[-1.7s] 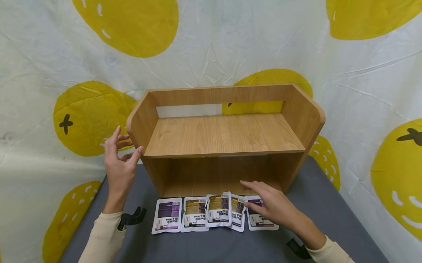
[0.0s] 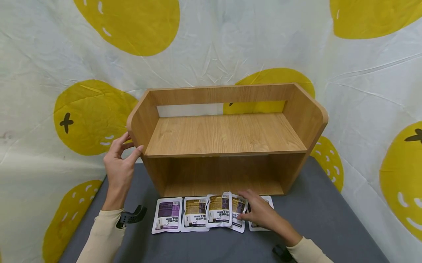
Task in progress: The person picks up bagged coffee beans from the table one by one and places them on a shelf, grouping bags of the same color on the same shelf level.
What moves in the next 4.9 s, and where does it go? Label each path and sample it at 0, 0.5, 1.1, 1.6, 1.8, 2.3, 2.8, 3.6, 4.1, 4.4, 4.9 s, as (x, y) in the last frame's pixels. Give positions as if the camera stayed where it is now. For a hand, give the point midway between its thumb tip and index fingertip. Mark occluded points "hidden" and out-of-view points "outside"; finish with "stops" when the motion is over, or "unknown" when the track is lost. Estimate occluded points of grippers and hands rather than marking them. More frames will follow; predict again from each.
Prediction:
white coffee bag with gold label: (237, 212) (236, 212) (239, 214) (241, 213) (242, 212) (247, 207) (253, 202) (245, 205) (243, 204) (243, 201) (242, 192)
right hand: (240, 206) (238, 210) (240, 210) (244, 207) (244, 204) (250, 195) (256, 193) (250, 198) (250, 198) (251, 195) (251, 186)

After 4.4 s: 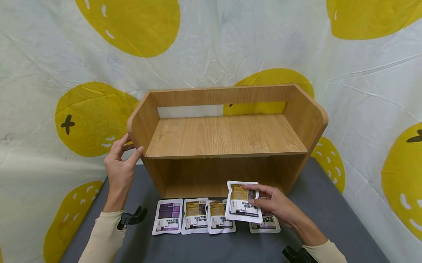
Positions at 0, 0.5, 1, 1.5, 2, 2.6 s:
white coffee bag with gold label: (243, 202) (242, 193) (239, 183) (239, 169) (234, 159) (227, 146)
right hand: (251, 196) (252, 187) (249, 178) (249, 164) (245, 154) (238, 141)

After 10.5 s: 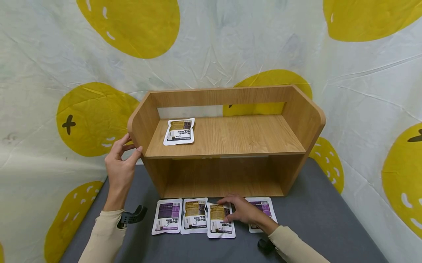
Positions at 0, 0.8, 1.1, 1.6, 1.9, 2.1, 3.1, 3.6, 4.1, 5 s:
white coffee bag with gold label: (221, 220) (223, 221) (224, 217) (226, 217) (227, 215) (228, 215) (225, 211) (224, 208) (223, 203) (220, 194)
right hand: (224, 213) (227, 214) (228, 209) (228, 210) (231, 210) (231, 210) (229, 204) (229, 202) (228, 196) (228, 187)

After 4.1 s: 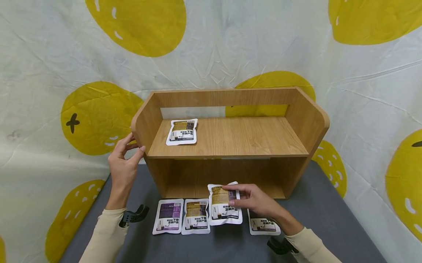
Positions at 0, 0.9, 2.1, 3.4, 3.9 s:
white coffee bag with gold label: (225, 204) (223, 195) (226, 159) (220, 129) (219, 127)
right hand: (230, 197) (230, 188) (235, 151) (229, 122) (228, 119)

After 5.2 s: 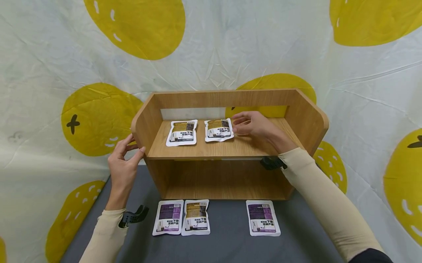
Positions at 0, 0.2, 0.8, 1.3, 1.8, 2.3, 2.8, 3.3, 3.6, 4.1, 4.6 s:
right hand: (237, 124) (239, 124) (235, 137) (228, 152) (221, 166) (210, 184) (205, 194) (203, 198) (203, 200) (200, 206) (199, 213)

